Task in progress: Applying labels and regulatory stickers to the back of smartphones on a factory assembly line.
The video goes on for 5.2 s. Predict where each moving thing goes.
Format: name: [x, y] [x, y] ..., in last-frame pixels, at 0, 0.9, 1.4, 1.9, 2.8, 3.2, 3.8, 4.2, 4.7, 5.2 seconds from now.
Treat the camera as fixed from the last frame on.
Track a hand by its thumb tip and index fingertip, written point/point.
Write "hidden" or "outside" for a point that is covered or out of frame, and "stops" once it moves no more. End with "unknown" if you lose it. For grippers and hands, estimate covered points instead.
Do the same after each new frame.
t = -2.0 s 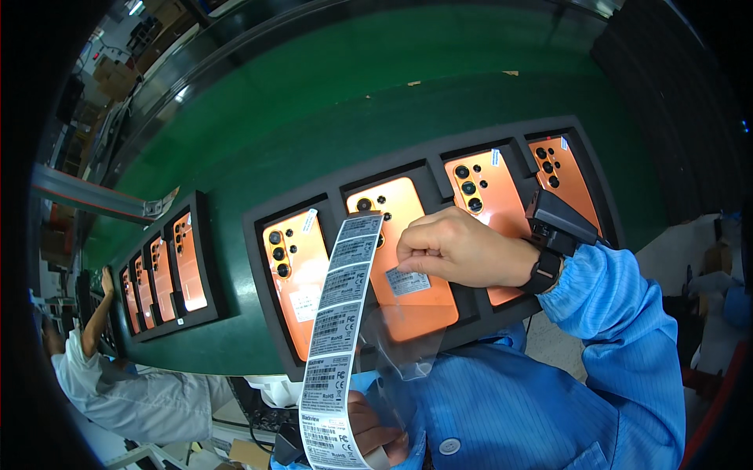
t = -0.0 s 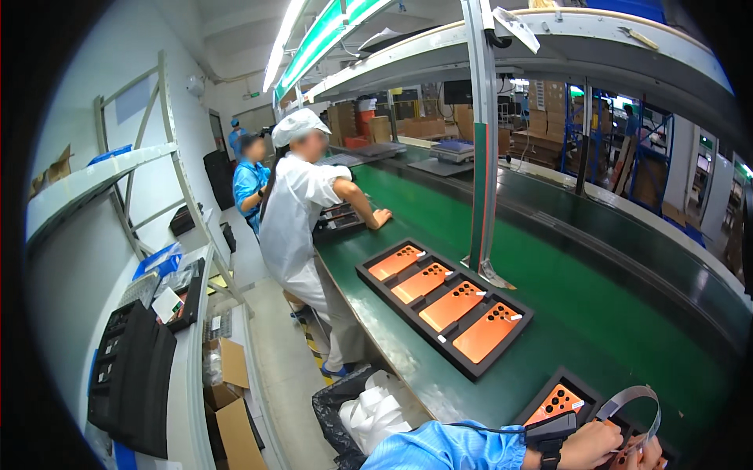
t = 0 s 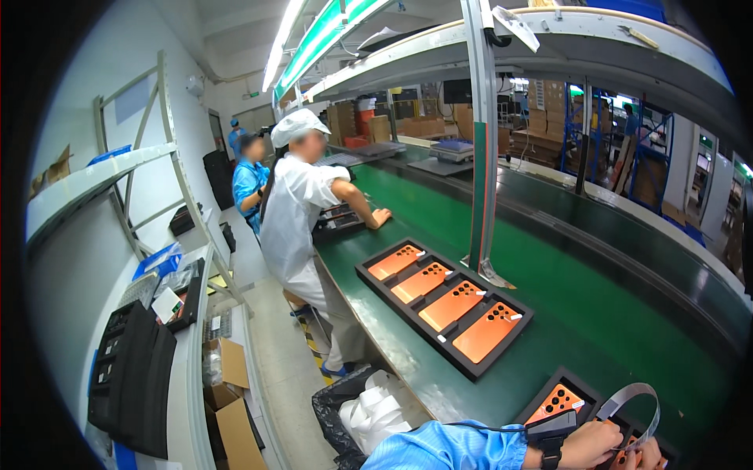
long strip of regulatory labels: [629, 392] [632, 396] [633, 402] [636, 403] [634, 411] [596, 418] [581, 435] [576, 441] [561, 441] [648, 389]
regulatory sticker: hidden hidden hidden hidden hidden hidden [557, 464] outside outside hidden
left hand: [608, 456]/[607, 449] [619, 427]/[631, 409] [617, 433]/[629, 411] [616, 437]/[618, 440] [613, 445]/[622, 440] [584, 449]/[606, 426] outside [560, 448]/[574, 459] [552, 442]/[578, 444] [665, 389]/[664, 381]
right hand: [633, 450]/[632, 446] [613, 434]/[614, 419] [613, 434]/[617, 418] [607, 438]/[618, 419] [609, 434]/[612, 424] [635, 419]/[639, 407] outside/[574, 453] outside/[564, 464] outside/[557, 465] unknown

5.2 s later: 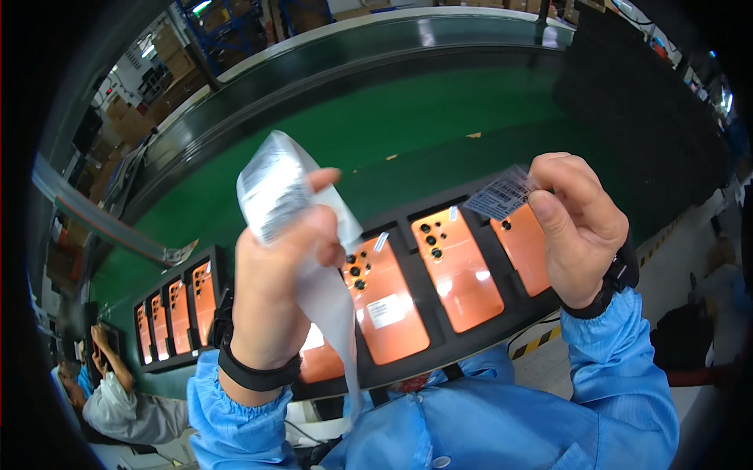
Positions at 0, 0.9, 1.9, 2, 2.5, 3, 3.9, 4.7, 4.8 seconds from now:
long strip of regulatory labels: [294, 229] [429, 268] [547, 401] [548, 401] [546, 400] [545, 399] [525, 364] [430, 246] [430, 257]
regulatory sticker: [500, 194] [512, 177] [461, 282] [462, 283] [461, 283] [463, 283] [457, 280] stops
clear protective film with pull tab: [458, 269] [455, 278] [480, 350] [480, 350] [479, 349] [480, 349] [467, 323] hidden hidden
left hand: [310, 206]/[333, 178] [436, 217]/[448, 205] [511, 412]/[512, 405] [511, 412]/[512, 405] [508, 413]/[509, 402] [508, 410]/[509, 400] [495, 365]/[495, 354] [430, 255]/[450, 229] [440, 277]/[441, 241]
right hand: [524, 202]/[528, 171] [521, 183]/[523, 171] [462, 273]/[466, 269] [464, 273]/[468, 270] [461, 273]/[468, 271] [462, 273]/[467, 270] [438, 268]/[424, 224] [457, 277]/[444, 221] [457, 283]/[441, 238]

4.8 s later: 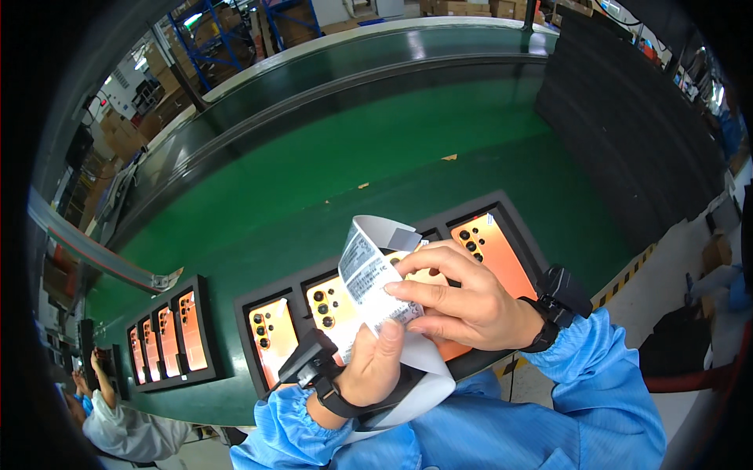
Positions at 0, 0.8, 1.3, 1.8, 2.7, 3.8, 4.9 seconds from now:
long strip of regulatory labels: [386, 303] [397, 310] [413, 301] [424, 294] [433, 291] [549, 405] [556, 414]
regulatory sticker: [394, 311] [413, 331] [427, 312] [442, 304] [567, 187] [516, 269] [508, 278]
clear protective film with pull tab: [497, 256] [497, 256] [497, 256] [497, 256] [502, 272] [518, 334] [522, 336]
left hand: [394, 325]/[403, 282] [382, 290]/[420, 267] [391, 260]/[424, 238] [407, 259]/[433, 233] [465, 218]/[475, 212] [523, 398]/[521, 390] [535, 409]/[532, 403]
right hand: [414, 328]/[394, 287] [426, 326]/[414, 315] [446, 310]/[435, 295] [457, 306]/[449, 293] [565, 202]/[576, 190] [506, 269]/[508, 262] [493, 275]/[499, 274]

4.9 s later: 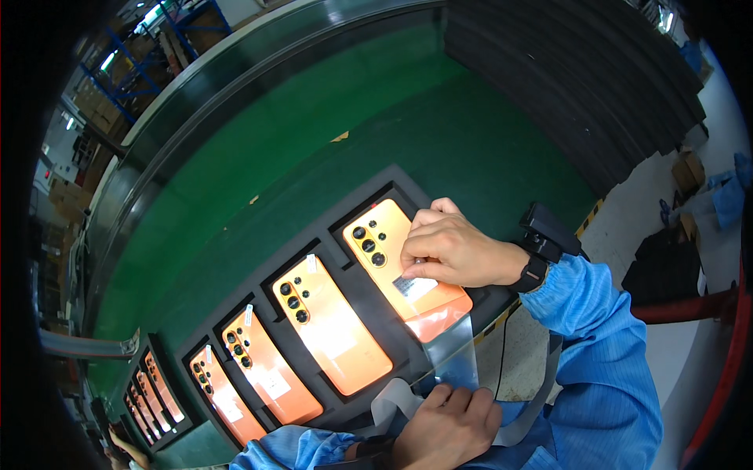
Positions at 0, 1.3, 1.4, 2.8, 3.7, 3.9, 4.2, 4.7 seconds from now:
long strip of regulatory labels: [508, 432] [502, 403] [493, 392] outside outside [167, 468] [180, 418] [202, 432]
black foam tray of four orange phones: [149, 397] [149, 397] [149, 397] [152, 410] [161, 432] [163, 456] [272, 389] [268, 384]
clear protective film with pull tab: [449, 350] [442, 330] [436, 322] [404, 275] hidden hidden hidden hidden
clear protective film with pull tab: hidden hidden hidden [136, 430] [161, 456] [151, 449] [218, 407] [223, 404]
left hand: [482, 428]/[477, 422] [468, 395]/[465, 383] [461, 379]/[458, 367] outside [195, 465]/[192, 455] [183, 464]/[175, 459] [233, 441]/[222, 443] [233, 447]/[211, 425]
right hand: [407, 274]/[416, 269] [411, 248]/[398, 227] [414, 240]/[400, 220] [192, 394]/[200, 363] [195, 418]/[171, 335] [421, 336]/[406, 198] [485, 249]/[481, 211] [482, 230]/[468, 201]

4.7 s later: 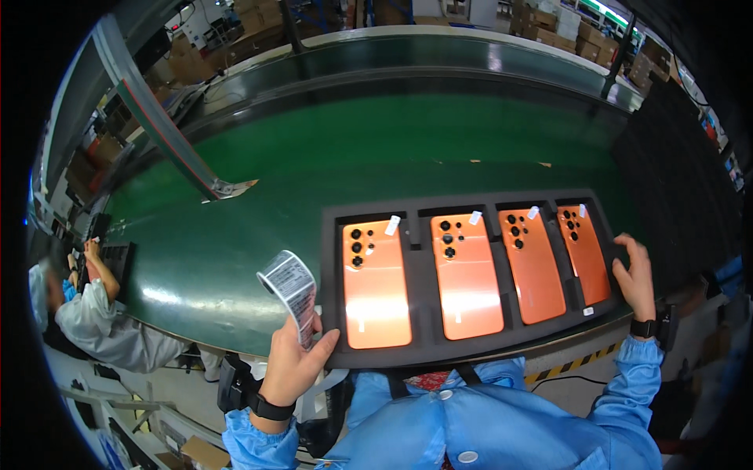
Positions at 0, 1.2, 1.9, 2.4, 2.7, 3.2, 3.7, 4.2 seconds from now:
long strip of regulatory labels: [299, 303] [324, 348] [188, 378] [242, 290] [291, 227] [360, 223] [357, 238] [409, 441]
regulatory sticker: hidden [324, 359] [343, 298] [443, 233] [442, 248] [516, 216] [481, 197] [377, 303]
clear protective film with pull tab: [376, 284] [372, 283] [372, 283] [372, 283] [372, 283] [400, 300] [395, 309] [376, 354]
left hand: [329, 337]/[316, 303] [306, 329]/[351, 318] [118, 330]/[127, 310] unknown
right hand: [622, 258]/[623, 238] [352, 351]/[329, 338] [371, 300]/[363, 274] [460, 231]/[455, 215] [463, 240]/[458, 224] [533, 215]/[529, 211] [503, 198]/[500, 191] [387, 292]/[386, 286]

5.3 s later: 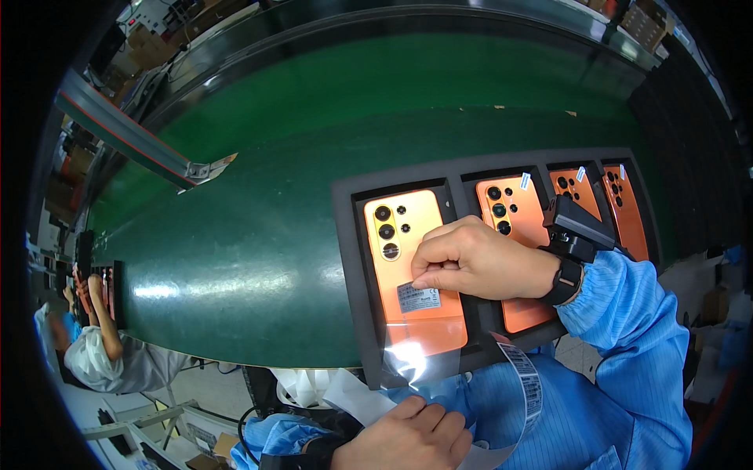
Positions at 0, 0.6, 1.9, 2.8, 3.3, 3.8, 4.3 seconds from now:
long strip of regulatory labels: hidden hidden [413, 190] [393, 315] [411, 311] [455, 204] [527, 202]
regulatory sticker: hidden hidden hidden [395, 329] [415, 327] [680, 202] [662, 181]
right hand: [419, 284]/[423, 276] [420, 284]/[427, 277] [585, 93]/[580, 72] [427, 339]/[402, 329] [454, 348]/[441, 343] [678, 213]/[703, 170] [663, 189]/[674, 176]

